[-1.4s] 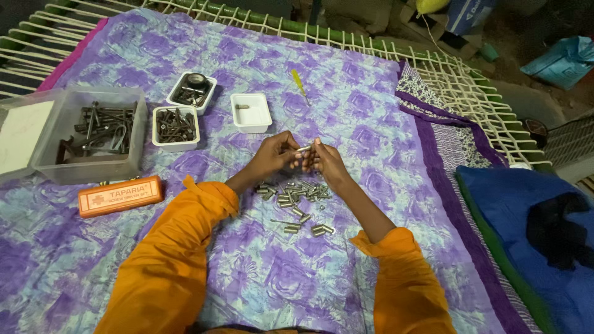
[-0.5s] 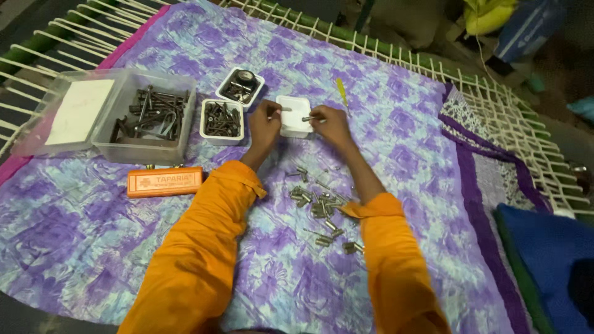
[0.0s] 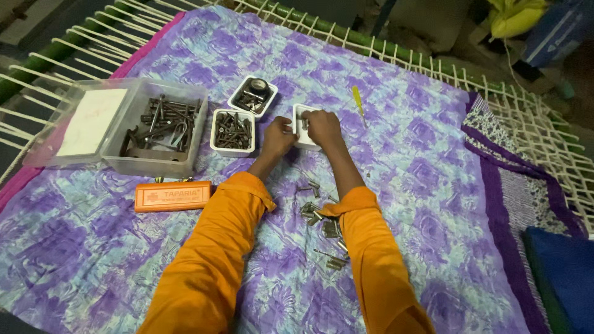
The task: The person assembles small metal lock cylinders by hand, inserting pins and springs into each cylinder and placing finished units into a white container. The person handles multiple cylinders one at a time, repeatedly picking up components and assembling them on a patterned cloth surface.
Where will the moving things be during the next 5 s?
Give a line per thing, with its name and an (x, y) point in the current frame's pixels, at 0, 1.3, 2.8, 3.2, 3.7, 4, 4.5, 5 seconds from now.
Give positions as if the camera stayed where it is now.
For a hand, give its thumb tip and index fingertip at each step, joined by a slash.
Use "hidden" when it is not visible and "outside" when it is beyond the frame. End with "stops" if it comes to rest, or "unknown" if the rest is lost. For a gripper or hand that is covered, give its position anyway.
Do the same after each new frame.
left hand: (296, 136)/(289, 122) (300, 138)/(293, 126) (320, 193)/(329, 191) (323, 199)/(331, 191) (325, 193)/(328, 189) (361, 212)/(365, 207) (400, 238)/(400, 235) (381, 196)/(382, 195)
right hand: (313, 125)/(306, 120) (310, 122)/(308, 118) (369, 206)/(365, 201) (346, 211)/(342, 202) (373, 206)/(375, 198) (399, 209)/(398, 205) (412, 193)/(413, 193) (396, 196)/(393, 192)

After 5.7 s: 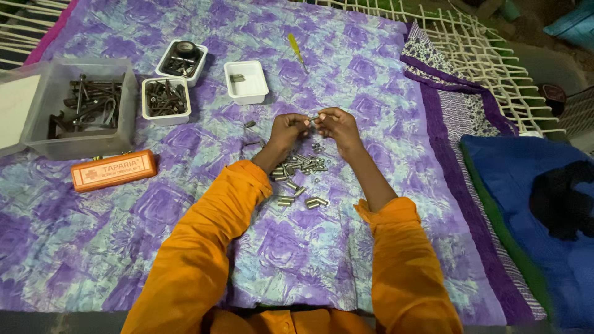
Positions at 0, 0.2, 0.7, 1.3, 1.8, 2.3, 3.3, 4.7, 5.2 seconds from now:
thin metal pin: (314, 119) (311, 119) (313, 116) (310, 116) (312, 116) (305, 112) (302, 109) (305, 113) (308, 114)
left hand: (307, 123)/(309, 122) (305, 120)/(307, 120) (306, 118)/(309, 113) (297, 113)/(303, 110) (304, 117)/(311, 118) (299, 113)/(307, 109) (296, 109)/(297, 90) (299, 111)/(303, 108) (302, 112)/(308, 111)
right hand: (322, 116)/(319, 114) (321, 117)/(318, 115) (321, 116)/(318, 114) (318, 115)/(314, 112) (308, 123)/(310, 113) (303, 133)/(300, 127) (313, 118)/(310, 116) (309, 121)/(307, 114) (312, 118)/(312, 109)

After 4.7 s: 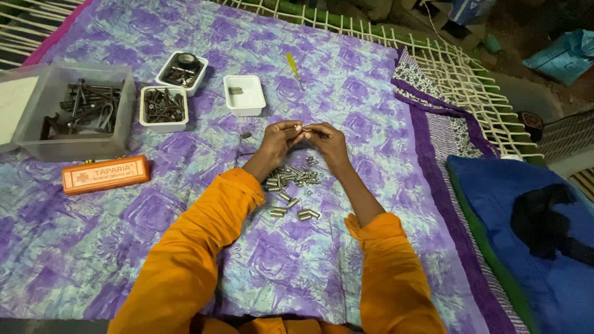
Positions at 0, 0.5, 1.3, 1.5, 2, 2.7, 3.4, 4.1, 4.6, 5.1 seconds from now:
thin metal pin: (303, 129) (306, 130) (311, 126) (311, 124) (269, 96) (274, 110) (291, 126) (300, 134) stops
left hand: (297, 126)/(301, 124) (300, 127)/(305, 128) (305, 129)/(307, 126) (306, 128)/(310, 122) (264, 99)/(267, 96) (270, 117)/(273, 114) (284, 132)/(286, 129) (290, 141)/(293, 138) (291, 140)/(293, 138) (290, 133)/(291, 134)
right hand: (307, 136)/(305, 129) (309, 134)/(310, 126) (316, 126)/(318, 112) (318, 124)/(321, 110) (312, 139)/(313, 131) (316, 165)/(312, 160) (316, 164)/(311, 160) (314, 135)/(314, 134) (309, 133)/(308, 133) (302, 139)/(304, 135)

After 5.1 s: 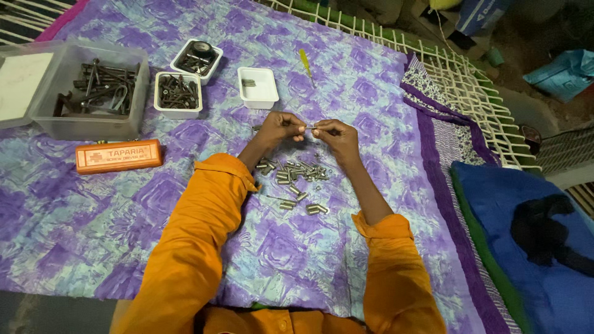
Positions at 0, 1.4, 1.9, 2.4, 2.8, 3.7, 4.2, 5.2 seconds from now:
thin metal pin: (309, 129) (309, 130) (314, 128) (315, 126) (316, 124) (273, 98) (270, 100) (291, 114)
left hand: (303, 128)/(303, 128) (308, 133)/(313, 127) (309, 130)/(314, 125) (309, 126)/(312, 125) (306, 124)/(309, 122) (264, 99)/(267, 98) (262, 97)/(265, 97) (281, 111)/(280, 101)
right hand: (315, 133)/(317, 130) (315, 132)/(315, 125) (315, 132)/(314, 126) (316, 131)/(317, 125) (322, 126)/(321, 124) (320, 143)/(323, 140) (310, 138)/(310, 136) (293, 139)/(303, 120)

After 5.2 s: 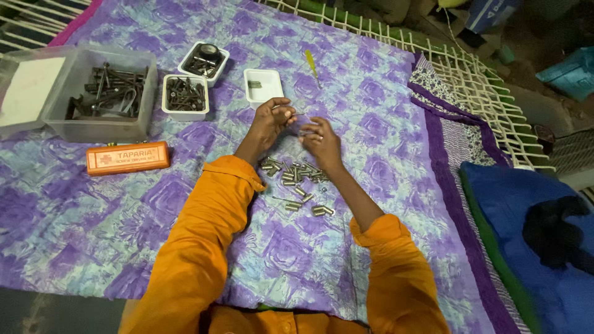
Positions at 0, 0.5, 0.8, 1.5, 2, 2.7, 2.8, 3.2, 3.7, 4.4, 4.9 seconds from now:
thin metal pin: (299, 114) (307, 125) (308, 127) (305, 124) hidden hidden hidden hidden hidden hidden hidden
silver metal cylinder sleeve: (307, 135) (320, 129) (319, 130) (313, 127) (316, 124) (312, 117) (303, 109) (295, 98) (309, 113) (311, 124) (314, 126)
left hand: (288, 111)/(288, 101) (299, 122)/(300, 110) (300, 122)/(301, 111) (300, 121)/(301, 113) (307, 120)/(308, 116) (302, 113)/(308, 113) (293, 107)/(300, 106) (282, 99)/(288, 98) (303, 117)/(308, 109) (306, 126)/(310, 122) (308, 129)/(312, 125)
right hand: (301, 140)/(310, 120) (316, 133)/(325, 117) (315, 132)/(325, 118) (314, 132)/(317, 124) (316, 130)/(318, 120) (321, 130)/(324, 119) (325, 132)/(326, 121) (333, 137)/(327, 123) (323, 138)/(322, 136) (320, 130)/(320, 123) (321, 129)/(322, 120)

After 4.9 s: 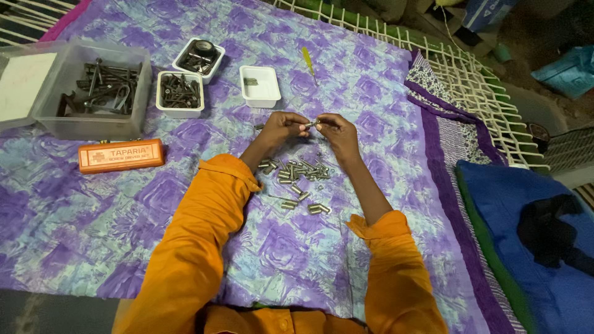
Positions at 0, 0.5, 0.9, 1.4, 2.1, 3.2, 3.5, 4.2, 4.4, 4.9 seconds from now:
right hand: (318, 127)/(319, 118) (316, 129)/(317, 122) (317, 130)/(317, 125) (319, 131)/(320, 124) (319, 125)/(315, 121) (320, 126)/(316, 122) (321, 123)/(315, 130) (316, 130)/(314, 128) (316, 132)/(315, 126) (318, 125)/(316, 119)

